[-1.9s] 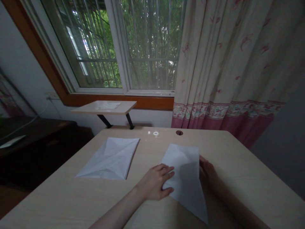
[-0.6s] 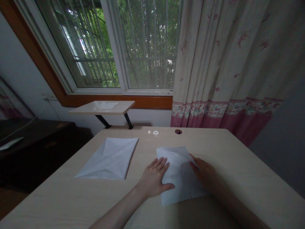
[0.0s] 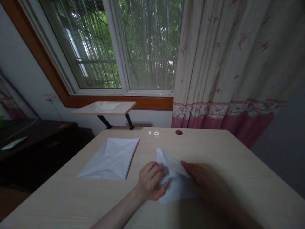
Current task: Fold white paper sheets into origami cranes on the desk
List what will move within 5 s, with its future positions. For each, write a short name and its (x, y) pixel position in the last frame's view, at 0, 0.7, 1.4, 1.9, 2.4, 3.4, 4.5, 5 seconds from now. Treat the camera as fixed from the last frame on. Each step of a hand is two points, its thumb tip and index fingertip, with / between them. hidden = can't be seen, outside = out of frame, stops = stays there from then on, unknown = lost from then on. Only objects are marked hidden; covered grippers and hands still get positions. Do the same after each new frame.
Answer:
left hand: (165, 181)/(166, 177) (169, 174)/(173, 166) (172, 180)/(173, 170) (162, 170)/(159, 176) (157, 175)/(159, 178) (176, 184)/(180, 169) (170, 176)/(167, 156) (168, 174)/(167, 159)
right hand: (194, 177)/(182, 165) (198, 182)/(179, 170) (210, 184)/(194, 172) (226, 201)/(210, 185) unknown

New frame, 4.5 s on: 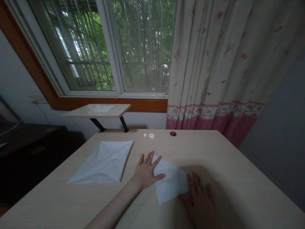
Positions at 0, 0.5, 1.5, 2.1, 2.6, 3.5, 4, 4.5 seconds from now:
white paper sheet: (172, 180) (170, 182) (166, 180) (174, 182) (177, 185) (175, 184) (176, 184) (175, 178)
left hand: (165, 176)/(161, 157) (162, 174)/(161, 160) (159, 178)/(164, 169) (164, 195)/(166, 181) (168, 228)/(168, 190) (167, 216)/(173, 211) (167, 209)/(172, 210) (164, 196)/(166, 198)
right hand: (182, 194)/(187, 178) (186, 191)/(184, 181) (188, 192)/(180, 186) (190, 175)/(189, 179) (198, 183)/(196, 181) (193, 228)/(182, 200) outside/(183, 201) unknown

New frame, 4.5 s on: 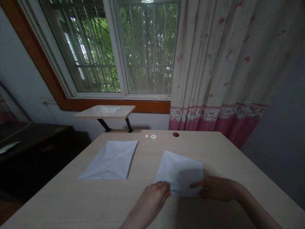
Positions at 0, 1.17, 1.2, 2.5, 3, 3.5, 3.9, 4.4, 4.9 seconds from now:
white paper sheet: (179, 176) (174, 162) (174, 162) (175, 161) (174, 160) (171, 162) (170, 163) stops
left hand: (169, 193)/(170, 195) (170, 180)/(168, 180) (170, 180)/(168, 179) (168, 178)/(173, 167) (167, 178)/(170, 166) (170, 179)/(173, 171) (169, 181)/(173, 175) (170, 182)/(174, 175) (171, 184)/(176, 174)

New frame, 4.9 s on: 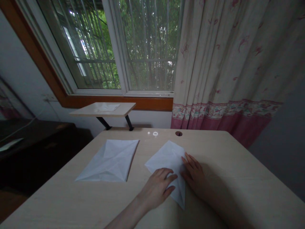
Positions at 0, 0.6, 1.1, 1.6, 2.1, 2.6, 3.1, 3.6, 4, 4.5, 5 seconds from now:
right hand: (185, 171)/(182, 159) (190, 167)/(185, 158) (190, 167)/(186, 166) (188, 169)/(187, 170) (189, 169)/(188, 172) (188, 173)/(186, 176) (187, 179)/(186, 184) unknown

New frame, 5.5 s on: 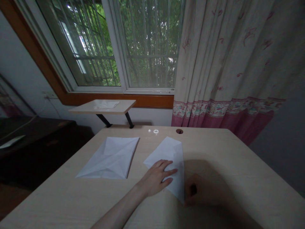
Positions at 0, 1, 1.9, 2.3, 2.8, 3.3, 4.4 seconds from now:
left hand: (172, 180)/(178, 172) (169, 181)/(178, 173) (171, 180)/(176, 177) (170, 179)/(174, 171) (171, 176)/(174, 172) (177, 193)/(176, 177) (163, 160)/(160, 163)
right hand: (188, 206)/(190, 203) (187, 175)/(190, 181) (189, 171)/(181, 163) (187, 172)/(178, 165) (189, 170)/(186, 172) (189, 168)/(187, 171) (186, 171)/(186, 176)

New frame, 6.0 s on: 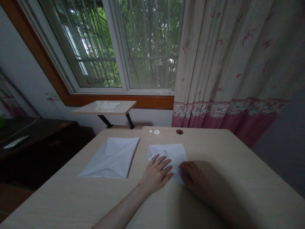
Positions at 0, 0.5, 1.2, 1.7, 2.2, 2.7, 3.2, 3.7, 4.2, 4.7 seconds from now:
white paper sheet: (172, 161) (172, 161) (174, 162) (177, 165) stops
left hand: (172, 174)/(174, 169) (171, 176)/(172, 170) (168, 169)/(171, 165) (170, 174)/(173, 167) (171, 177)/(174, 165) (171, 178)/(174, 164) (168, 174)/(173, 164) (168, 175)/(172, 163) (171, 181)/(174, 163) (176, 193)/(174, 162)
right hand: (185, 174)/(179, 169) (184, 177)/(176, 169) (180, 175)/(176, 167) (180, 180)/(179, 173) (184, 170)/(181, 171) (182, 171)/(183, 174) (183, 170)/(182, 173) (182, 169)/(183, 173) (180, 169)/(181, 171) (180, 169)/(180, 170)

